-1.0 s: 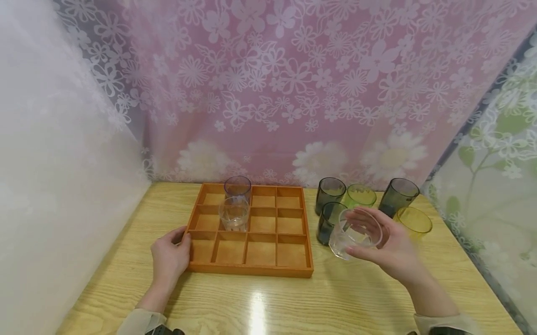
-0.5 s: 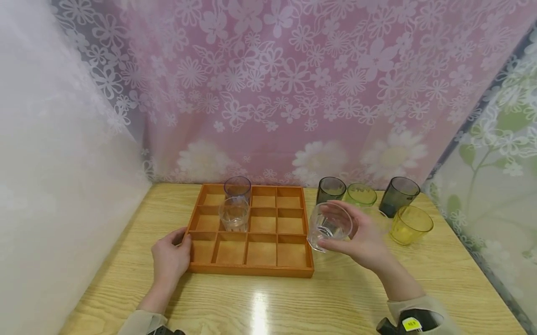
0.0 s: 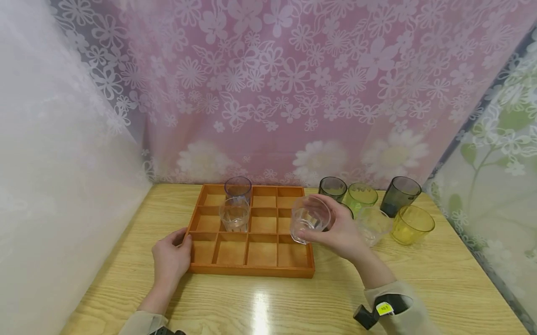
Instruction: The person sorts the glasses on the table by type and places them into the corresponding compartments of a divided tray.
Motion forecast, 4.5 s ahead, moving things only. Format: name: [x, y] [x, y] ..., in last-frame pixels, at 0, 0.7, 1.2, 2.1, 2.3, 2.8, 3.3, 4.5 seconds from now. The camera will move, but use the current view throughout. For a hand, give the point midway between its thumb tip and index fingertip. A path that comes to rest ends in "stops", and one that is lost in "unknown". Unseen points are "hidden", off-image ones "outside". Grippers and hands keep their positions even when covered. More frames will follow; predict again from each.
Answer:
clear pinkish glass: [309, 220] [290, 214] [279, 209] [266, 213] [265, 214] [265, 216] stops
right hand: [309, 214] [289, 209] [278, 204] [265, 208] [266, 210] [267, 212] [270, 211] [326, 207]

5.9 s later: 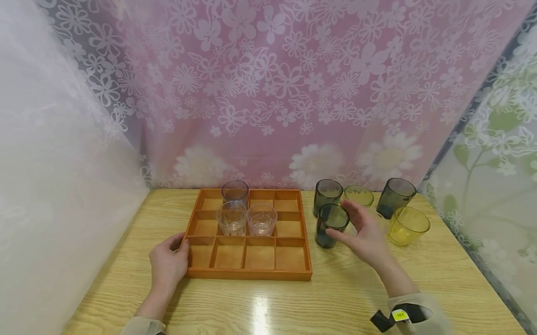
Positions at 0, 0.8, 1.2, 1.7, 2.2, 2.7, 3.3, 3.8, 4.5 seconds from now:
dark gray glass: [331, 225] [331, 226] [332, 226] [333, 224] [323, 223] [300, 230] [266, 235] [239, 235] [228, 240]
right hand: [339, 215] [332, 216] [329, 219] [330, 216] [320, 218] [298, 224] [261, 232] [235, 233] [223, 236]

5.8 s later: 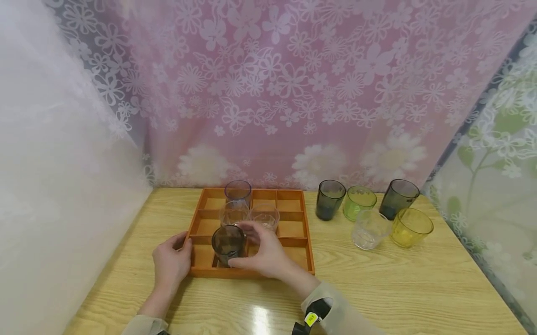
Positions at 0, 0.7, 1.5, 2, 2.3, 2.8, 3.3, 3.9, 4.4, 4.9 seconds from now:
clear glass: [369, 230] [369, 230] [369, 230] [369, 230] [369, 230] [369, 230] [369, 230] [371, 230] [369, 229] [355, 225]
right hand: [239, 241] [272, 240] [313, 232] [336, 230] [349, 231] [371, 229] [385, 222] [376, 221] [372, 220] [357, 215]

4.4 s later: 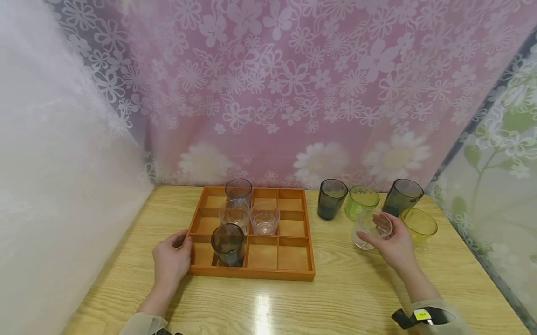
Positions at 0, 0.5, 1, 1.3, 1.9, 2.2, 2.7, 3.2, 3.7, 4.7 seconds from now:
clear glass: [371, 230] [357, 226] [331, 217] [318, 215] [300, 212] [297, 212] [294, 216] [294, 219] stops
right hand: [374, 220] [359, 215] [332, 210] [319, 208] [301, 206] [299, 205] [297, 209] [298, 213] [298, 214] [309, 217]

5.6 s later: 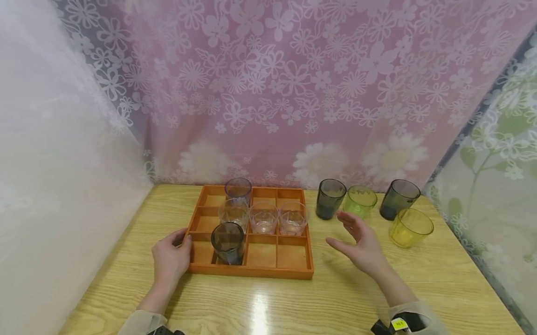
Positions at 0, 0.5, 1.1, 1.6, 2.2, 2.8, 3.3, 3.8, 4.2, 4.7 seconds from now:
yellow glass: [410, 228] [410, 228] [410, 228] [410, 228] [410, 228] [409, 228] [410, 232] [400, 227] [386, 217] [356, 206]
right hand: [338, 225] [362, 229] [391, 230] [421, 222] [420, 220] [414, 218] [412, 220] [400, 216] [383, 210] [353, 200]

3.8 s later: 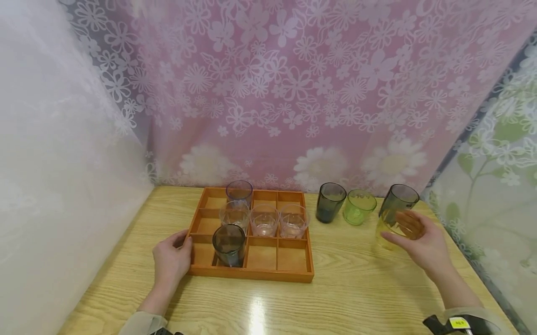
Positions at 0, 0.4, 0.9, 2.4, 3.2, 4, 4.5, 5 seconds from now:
yellow glass: [399, 230] [386, 220] [357, 208] [288, 182] [270, 186] [265, 195] stops
right hand: [400, 220] [383, 214] [354, 203] [290, 175] [272, 182] [267, 189] [268, 190] [277, 189]

